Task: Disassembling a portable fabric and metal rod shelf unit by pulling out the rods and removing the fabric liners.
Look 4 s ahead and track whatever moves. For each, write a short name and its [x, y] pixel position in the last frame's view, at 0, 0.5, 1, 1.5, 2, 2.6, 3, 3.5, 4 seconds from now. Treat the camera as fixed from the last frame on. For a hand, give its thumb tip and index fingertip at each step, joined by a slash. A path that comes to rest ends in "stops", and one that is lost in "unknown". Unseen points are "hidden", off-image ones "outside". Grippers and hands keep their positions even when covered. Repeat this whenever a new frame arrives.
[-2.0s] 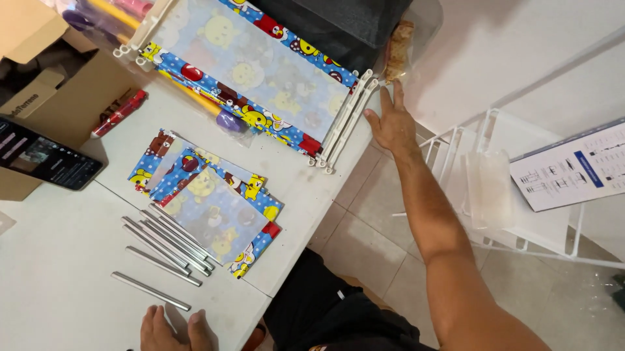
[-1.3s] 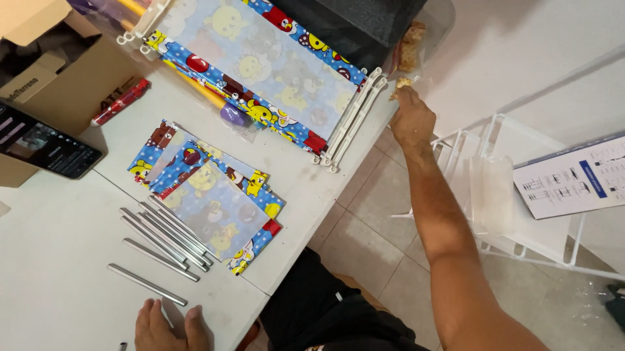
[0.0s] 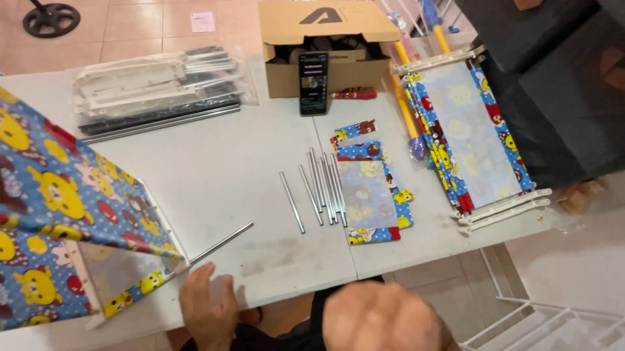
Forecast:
long cartoon fabric shelf panel with white ends: [78, 185] [54, 174] [44, 171] [101, 157] [106, 171] [116, 192] [146, 206] [131, 215] [105, 229]
long cartoon fabric shelf panel with white ends: [34, 278] outside outside outside outside outside [35, 237] [41, 242] [35, 251]
small blue cartoon fabric liner: hidden outside outside outside outside outside [30, 79] [42, 131] [32, 144]
small blue cartoon fabric liner: [125, 273] [104, 253] [127, 280] [134, 267] [132, 278] [127, 336] outside outside outside
short metal rod: [221, 244] [211, 236] [242, 275] [258, 272] [288, 205] [288, 220] stops
left hand: [229, 277]/[213, 265] [189, 260]/[170, 257] [195, 284]/[184, 290] [197, 273]/[186, 281] [199, 288]/[189, 302] [200, 311]/[188, 319] [248, 328]/[209, 295] [219, 281]/[187, 263] [168, 304]/[166, 313]
right hand: [348, 335]/[352, 338] [214, 260]/[206, 247] [199, 298]/[214, 288] [216, 296]/[236, 285] [282, 197]/[286, 172] [225, 276]/[227, 234] [225, 291]/[214, 252] [229, 290]/[221, 249] [180, 338]/[169, 299]

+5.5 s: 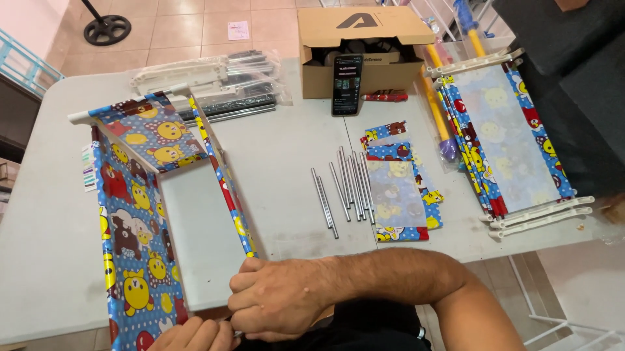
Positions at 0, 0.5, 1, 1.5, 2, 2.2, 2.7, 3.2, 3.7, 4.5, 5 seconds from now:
long cartoon fabric shelf panel with white ends: [227, 190] [224, 172] [222, 155] [231, 179] [184, 187] [202, 177] [255, 172] [278, 194] [315, 157] [291, 173] [283, 178]
long cartoon fabric shelf panel with white ends: [137, 239] [116, 219] [88, 193] [13, 230] outside outside [5, 242] [161, 288] [186, 171] [195, 210] [187, 222]
small blue cartoon fabric liner: [151, 132] [156, 135] [160, 139] [181, 205] hidden hidden hidden [224, 297] [261, 268] [266, 306] [237, 311]
small blue cartoon fabric liner: hidden hidden [132, 292] [131, 178] [104, 195] [121, 174] [151, 174] [154, 172] [203, 21] [201, 109] [195, 122]
right hand: [243, 336]/[253, 323] [294, 317]/[282, 262] [282, 346]/[282, 290] [233, 304]/[222, 288] [215, 309]/[212, 270] [215, 332]/[234, 269] [242, 289]/[272, 280] [306, 268]/[339, 228] [312, 282]/[315, 249] [321, 300]/[318, 271] [307, 302]/[312, 289]

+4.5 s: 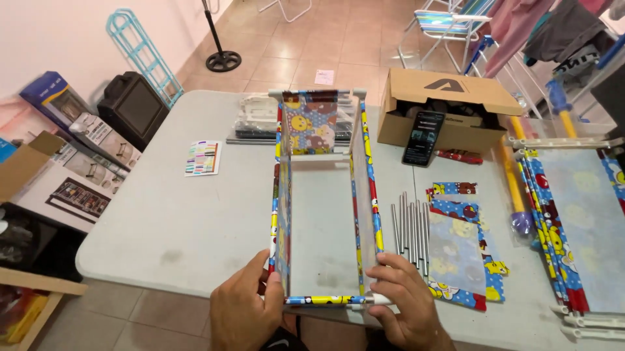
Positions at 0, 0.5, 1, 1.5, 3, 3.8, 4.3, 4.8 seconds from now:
long cartoon fabric shelf panel with white ends: [367, 190] [361, 191] [368, 196] [364, 195] [355, 193] [349, 203] [344, 203] [343, 204]
long cartoon fabric shelf panel with white ends: [280, 200] [278, 204] [284, 205] [277, 207] [189, 211] [162, 216] [147, 222] [131, 229]
small blue cartoon fabric liner: [317, 299] [297, 291] [291, 297] [285, 300] [267, 220] [238, 222] [220, 225] [205, 227]
small blue cartoon fabric liner: [311, 122] [310, 129] [322, 131] [314, 132] [285, 117] [303, 153] [299, 160] [296, 167]
left hand: [271, 275]/[271, 249] [355, 299]/[345, 301] [349, 306]/[346, 300] [337, 305]/[339, 298] [237, 287]/[221, 272] [216, 292]/[197, 277] unknown
right hand: [369, 309]/[369, 285] [359, 304]/[363, 298] [357, 317]/[363, 305] [355, 308]/[359, 306] [333, 322]/[341, 297] [323, 327]/[326, 318] [319, 343]/[315, 340] [319, 343]/[296, 327]

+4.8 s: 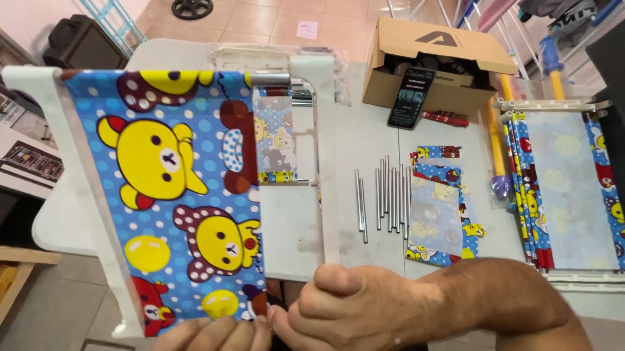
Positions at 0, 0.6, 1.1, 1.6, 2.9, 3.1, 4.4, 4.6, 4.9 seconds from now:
long cartoon fabric shelf panel with white ends: [327, 175] [321, 161] [361, 133] [398, 189] [573, 169] [573, 169] [551, 172] stops
long cartoon fabric shelf panel with white ends: [88, 205] [159, 197] [213, 182] [214, 173] stops
small blue cartoon fabric liner: [176, 200] [109, 287] [185, 263] [195, 249] [195, 249] [195, 249] [195, 249] [195, 249] [208, 245]
small blue cartoon fabric liner: [275, 132] [219, 103] [198, 101] [198, 92] stops
left hand: [264, 326]/[256, 330] [257, 294]/[246, 306] [274, 244]/[254, 247] [343, 235]/[363, 219] [386, 278]/[390, 269] [385, 281]/[390, 272] unknown
right hand: [301, 323]/[277, 308] [336, 316]/[313, 312] [372, 263]/[362, 258] [396, 311]/[389, 327] [578, 265]/[597, 252] [542, 262]/[595, 259] [428, 258]/[428, 257] [348, 257]/[350, 243] [280, 259]/[281, 227]

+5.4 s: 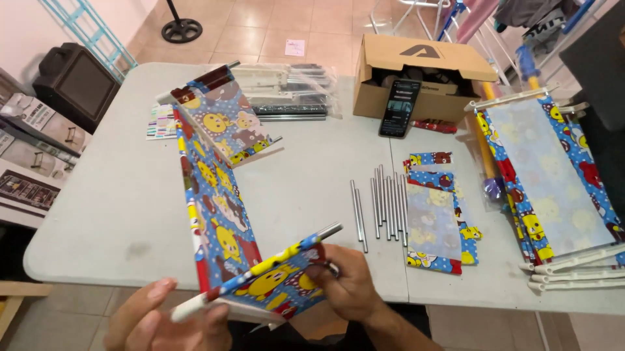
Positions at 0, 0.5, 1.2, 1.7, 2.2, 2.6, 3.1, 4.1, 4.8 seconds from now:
long cartoon fabric shelf panel with white ends: [217, 200] [230, 194] [232, 199] [247, 206] [237, 206] [176, 160] [219, 171] [259, 185] [239, 189]
small blue cartoon fabric liner: [278, 281] [328, 270] [430, 217] [424, 178] stops
small blue cartoon fabric liner: [225, 115] [241, 121] [245, 119] [250, 117] [249, 117] [136, 17] [270, 269] [339, 268] [392, 254]
short metal rod: hidden hidden hidden hidden hidden hidden hidden [339, 267] [316, 274]
left hand: [219, 301]/[149, 312] [275, 303]/[258, 301] [272, 303]/[262, 306] [303, 316]/[282, 327] [235, 147]/[217, 167] [185, 160]/[158, 169] [245, 262]/[233, 262] [295, 292]/[286, 290] [278, 293]/[273, 294]
right hand: [310, 266]/[304, 257] [350, 259]/[346, 256] [445, 208]/[452, 207] [401, 286]/[383, 243] [350, 279]/[338, 272] [346, 265]/[345, 233] [406, 260]/[354, 227] [356, 260]/[347, 266] [407, 252]/[399, 246]

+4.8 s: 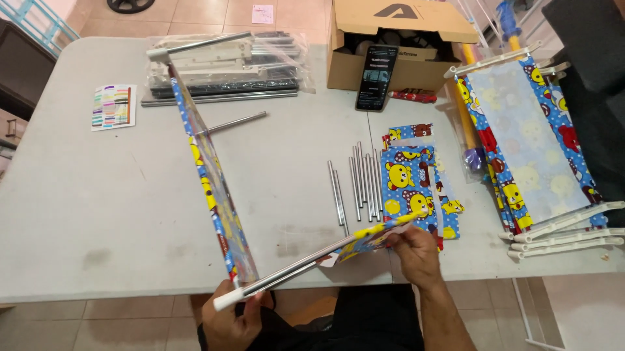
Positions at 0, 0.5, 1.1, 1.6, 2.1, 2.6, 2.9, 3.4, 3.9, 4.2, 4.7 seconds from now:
long cartoon fabric shelf panel with white ends: [207, 180] [204, 177] [208, 194] [212, 187] [218, 188] [195, 207] [201, 201] [183, 204] [168, 205] [176, 199] [176, 164]
small blue cartoon fabric liner: [376, 239] [412, 209] [413, 219] stops
short metal rod: [298, 267] [300, 261] [315, 280] [320, 279] [322, 276] [313, 290] [317, 286] [315, 282] [327, 189] [346, 183] [341, 182]
short metal rod: [288, 278] [295, 271] hidden hidden hidden hidden hidden hidden [284, 293] [289, 281] [293, 289]
left hand: [258, 293]/[253, 292] [256, 293]/[255, 285] [268, 306]/[271, 288] [274, 319]/[279, 299] [277, 314]/[274, 307] [252, 345]/[250, 332] [249, 336]/[254, 317] [249, 344]/[249, 321] [224, 329]/[219, 306] [253, 304]/[252, 298] [250, 315]/[193, 281]
right hand: [391, 235]/[383, 229] [427, 190]/[449, 179] [258, 315]/[255, 299] [262, 322]/[282, 301] [262, 324]/[290, 298] [256, 323]/[272, 313] [270, 318]/[268, 310] [267, 318]/[279, 311] [322, 197]/[316, 170] [346, 192]/[354, 167] [307, 272]/[307, 279]

